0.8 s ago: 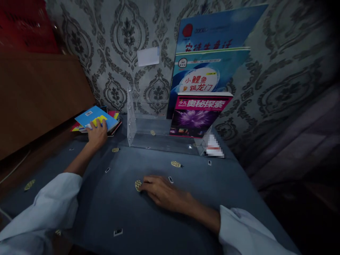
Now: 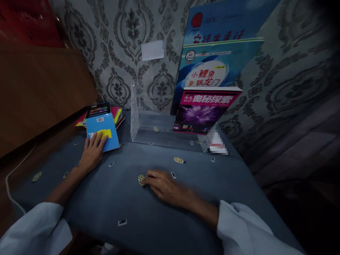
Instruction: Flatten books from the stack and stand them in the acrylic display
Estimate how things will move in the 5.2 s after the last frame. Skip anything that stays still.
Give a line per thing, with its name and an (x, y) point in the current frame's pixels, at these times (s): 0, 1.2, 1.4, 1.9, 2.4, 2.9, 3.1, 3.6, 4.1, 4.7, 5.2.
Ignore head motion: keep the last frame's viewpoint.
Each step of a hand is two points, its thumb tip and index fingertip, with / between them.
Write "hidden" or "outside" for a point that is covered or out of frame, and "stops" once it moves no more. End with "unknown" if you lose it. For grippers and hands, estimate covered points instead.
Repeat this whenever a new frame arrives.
blue book with yellow patch: (102, 132) (110, 162) (116, 167) (140, 174) (162, 175) stops
left hand: (101, 149)/(107, 137) (117, 147)/(117, 142) (122, 151)/(122, 144) (140, 156)/(139, 147) (159, 156)/(161, 147) (154, 151)/(157, 148) (154, 152)/(158, 149) (164, 155)/(170, 152) (172, 157)/(180, 152) (171, 157)/(179, 153) (169, 161)/(175, 152)
right hand: (149, 184)/(141, 185) (149, 182)/(141, 183) (151, 177)/(143, 177) (154, 172)/(152, 162) (172, 167)/(170, 156) (173, 165)/(173, 155) (173, 165)/(173, 155) (173, 165)/(172, 151) (175, 164)/(177, 145) (173, 164)/(174, 148) (172, 163)/(172, 150)

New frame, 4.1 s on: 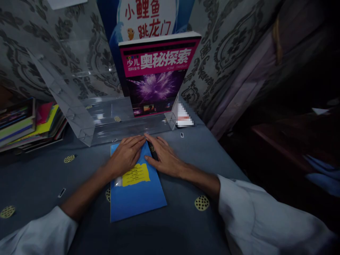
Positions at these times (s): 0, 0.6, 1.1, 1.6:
left hand: (140, 149)/(148, 140) (140, 150)/(147, 141) (138, 155)/(142, 142) (131, 160)/(133, 144)
right hand: (145, 157)/(142, 133) (142, 158)/(140, 138) (141, 158)/(139, 141) (141, 158)/(139, 141)

